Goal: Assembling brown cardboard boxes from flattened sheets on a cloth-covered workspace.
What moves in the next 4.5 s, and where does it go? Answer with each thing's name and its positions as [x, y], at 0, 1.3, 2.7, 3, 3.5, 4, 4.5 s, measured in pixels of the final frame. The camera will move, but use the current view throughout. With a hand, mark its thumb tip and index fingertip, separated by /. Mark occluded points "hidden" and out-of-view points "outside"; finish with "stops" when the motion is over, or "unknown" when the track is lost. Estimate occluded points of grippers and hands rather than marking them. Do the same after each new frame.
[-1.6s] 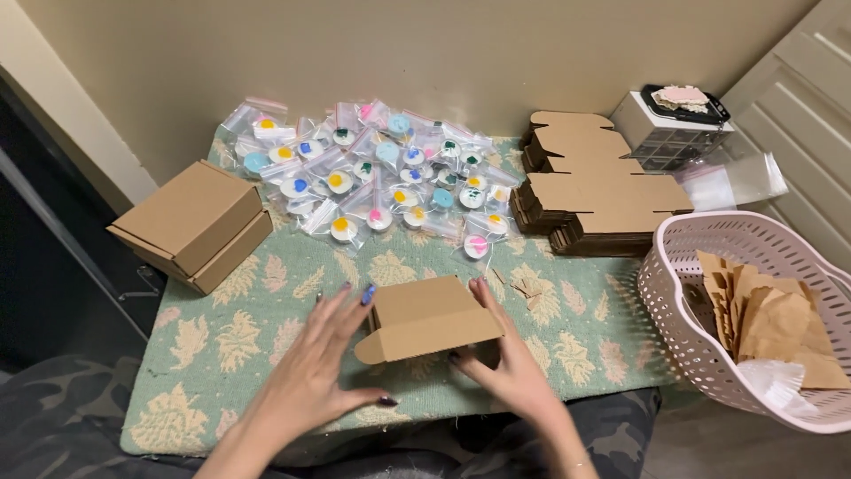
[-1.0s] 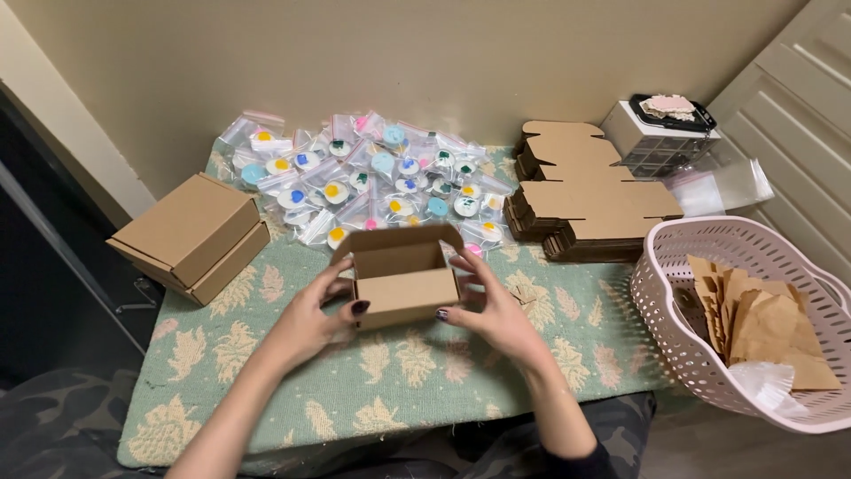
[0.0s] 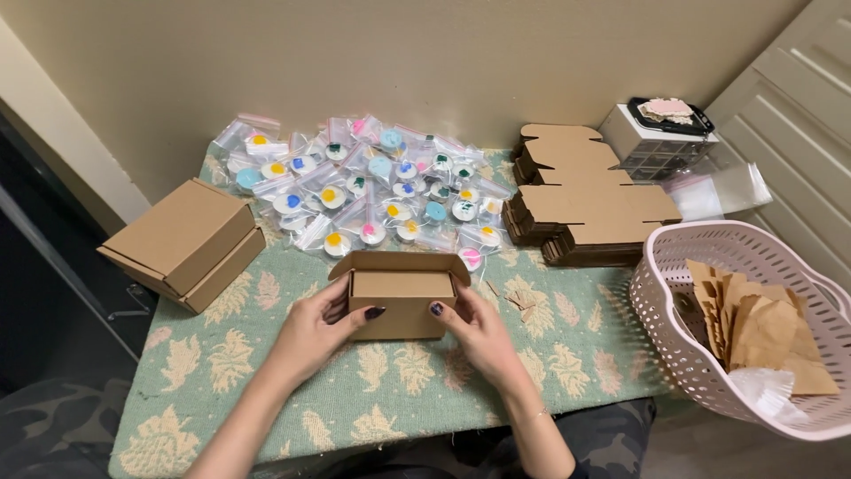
assembled brown cardboard box: [400, 297] [406, 307] [256, 257] [174, 220] stops
left hand: [375, 315]/[362, 270] [375, 311]/[362, 262] [250, 320]/[157, 242] [181, 263]/[67, 208] [308, 295]/[211, 257] [376, 302]/[323, 252] [367, 294]/[312, 245]
right hand: [434, 308]/[438, 285] [457, 304]/[447, 279] [389, 341]/[413, 250] [391, 323]/[399, 289] [412, 307]/[410, 284] [535, 227]/[564, 211] [548, 209]/[553, 205]

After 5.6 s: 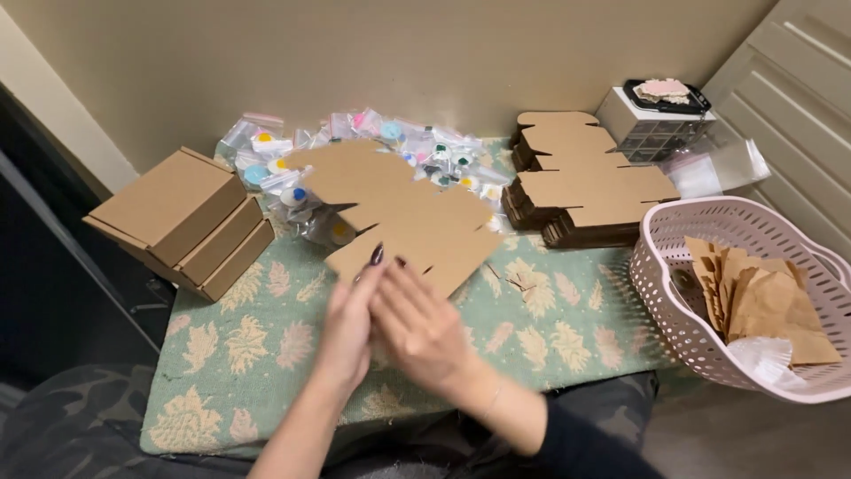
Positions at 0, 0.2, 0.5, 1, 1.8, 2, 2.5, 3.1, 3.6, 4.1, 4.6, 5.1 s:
die-cut brown cardboard box sheet: [399, 217] [373, 209] [367, 287] [354, 288] [371, 285] [372, 283] [373, 271] [367, 270] [379, 266] [386, 261] [382, 254] [377, 257]
left hand: [373, 269]/[389, 264] [340, 282]/[350, 273] [287, 317]/[297, 311] [270, 312]/[299, 306] [296, 327]/[311, 321] [295, 325]/[309, 321] [283, 327]/[298, 321] [436, 352]/[411, 272] [435, 320]/[428, 284] [434, 311]/[413, 272] [415, 291]/[416, 279] [542, 276]/[540, 270]
right hand: [378, 313]/[373, 282] [385, 322]/[376, 299] [377, 335]/[369, 315] [338, 333]/[334, 309] [340, 312]/[342, 300] [395, 297]/[393, 290] [487, 282]/[497, 258] [487, 278]/[441, 281] [485, 283]/[448, 277] [477, 289]/[449, 274] [455, 284]/[432, 275] [463, 293]/[453, 284]

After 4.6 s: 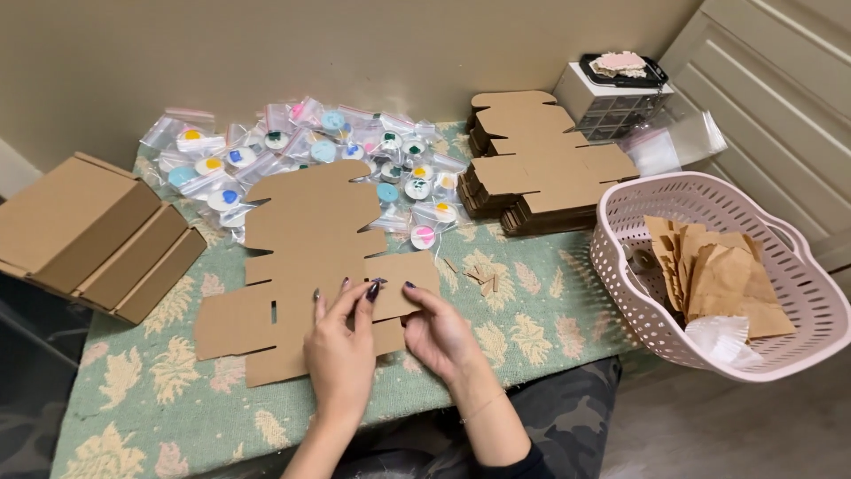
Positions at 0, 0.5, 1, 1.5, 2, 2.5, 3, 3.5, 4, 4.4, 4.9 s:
die-cut brown cardboard box sheet: [316, 270] [317, 267] [335, 244] [334, 263] [330, 265] [326, 274] [307, 237] [316, 231] [301, 251] stops
left hand: [366, 301]/[367, 287] [501, 273]/[500, 266] [234, 293]/[179, 283] [261, 306]/[238, 287] [298, 337]/[293, 280] [241, 317]/[259, 318] [266, 323]/[266, 327] [294, 326]/[279, 306] [312, 379]/[283, 318] [306, 361]/[288, 314] [318, 354]/[311, 286]
right hand: [410, 288]/[387, 280] [422, 294]/[413, 285] [436, 279]/[416, 272] [418, 289]/[417, 277] [382, 314]/[380, 262] [428, 283]/[413, 286] [430, 267]/[403, 276] [378, 301]/[383, 282] [370, 349]/[386, 304] [360, 347]/[324, 302] [359, 335]/[340, 306]

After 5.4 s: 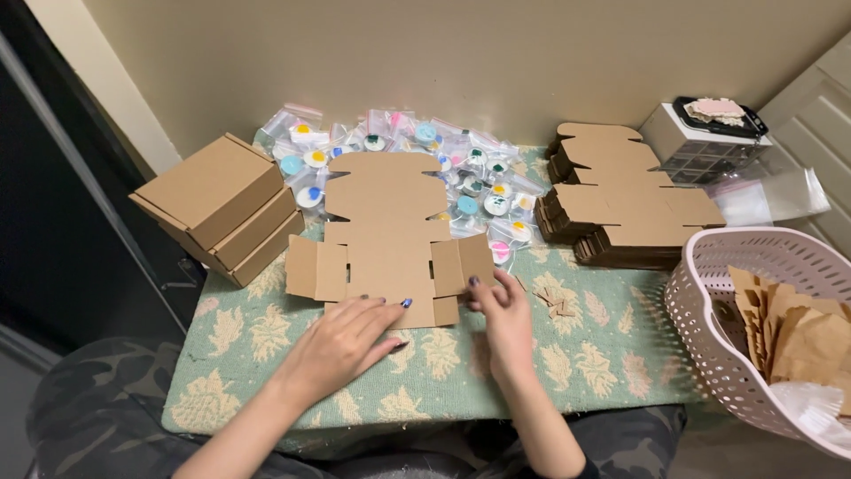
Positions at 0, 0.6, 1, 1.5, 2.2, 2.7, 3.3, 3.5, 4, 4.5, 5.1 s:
die-cut brown cardboard box sheet: [387, 242] [376, 197] [384, 247] [414, 275] [414, 283] [412, 282] [411, 279] [414, 278] [407, 286] [414, 304] [406, 305]
left hand: [400, 346]/[402, 308] [297, 298]/[286, 250] [272, 281]/[306, 265] [361, 329]/[356, 341] [343, 315]/[331, 297] [373, 331]/[392, 285] [372, 307]/[359, 264] [360, 298]/[344, 259] [355, 258]/[349, 253] [385, 288]/[381, 296] [377, 254]/[373, 256]
right hand: [476, 281]/[487, 268] [468, 289]/[482, 261] [469, 314]/[466, 303] [485, 314]/[491, 305] [480, 331]/[490, 329] [464, 338]/[471, 288] [434, 324]/[451, 280] [447, 318]/[473, 278] [467, 275]/[469, 276] [462, 284]/[466, 273] [443, 261]/[456, 253]

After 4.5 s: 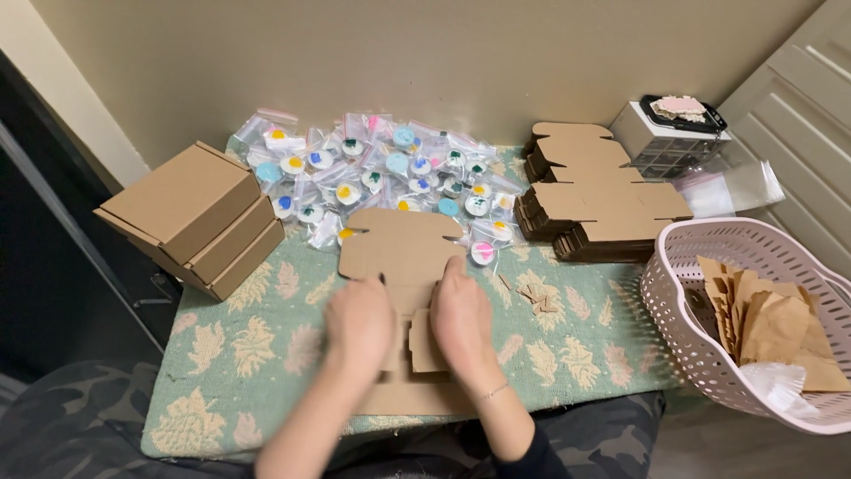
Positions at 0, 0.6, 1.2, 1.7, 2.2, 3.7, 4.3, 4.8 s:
die-cut brown cardboard box sheet: [403, 309] [395, 310] [399, 325] [393, 316] [395, 330] [402, 330] [404, 301] [407, 298]
left hand: [373, 295]/[369, 303] [363, 260]/[359, 263] [378, 255]/[354, 263] [355, 218]/[337, 217] [365, 228]/[357, 224] [433, 367]/[420, 317] [430, 334]/[414, 297] [420, 347]/[416, 321]
right hand: [450, 287]/[453, 276] [430, 264]/[443, 256] [446, 243]/[451, 257] [449, 224]/[448, 235] [437, 237]/[443, 226] [433, 232]/[433, 230] [438, 231]/[436, 221] [449, 207]/[453, 206]

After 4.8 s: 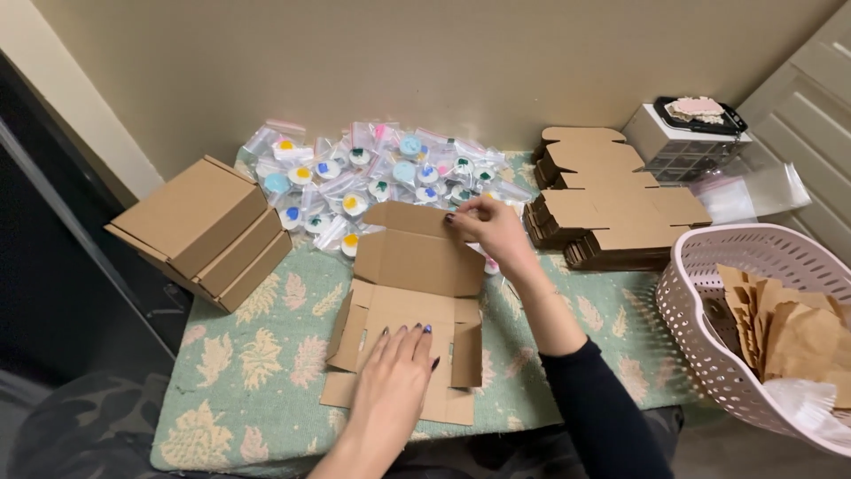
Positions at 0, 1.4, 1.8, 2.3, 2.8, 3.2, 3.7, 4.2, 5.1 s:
die-cut brown cardboard box sheet: [412, 311] [410, 292] [407, 292] [400, 286] [382, 280] [370, 288] [376, 290] [397, 297] [392, 300]
left hand: [425, 362]/[421, 335] [328, 309]/[315, 299] [357, 326]/[334, 312] [354, 340]/[327, 320] [374, 370]/[318, 329] [381, 362]/[323, 316] [350, 337]/[309, 316] [340, 348]/[316, 310] [342, 352]/[328, 317]
right hand: [454, 218]/[458, 217] [509, 298]/[506, 282] [451, 332]/[456, 328] [447, 356]/[460, 346] [450, 355]/[470, 341] [433, 379]/[445, 334] [431, 376]/[429, 355] [459, 370]/[462, 356] [448, 363]/[448, 349]

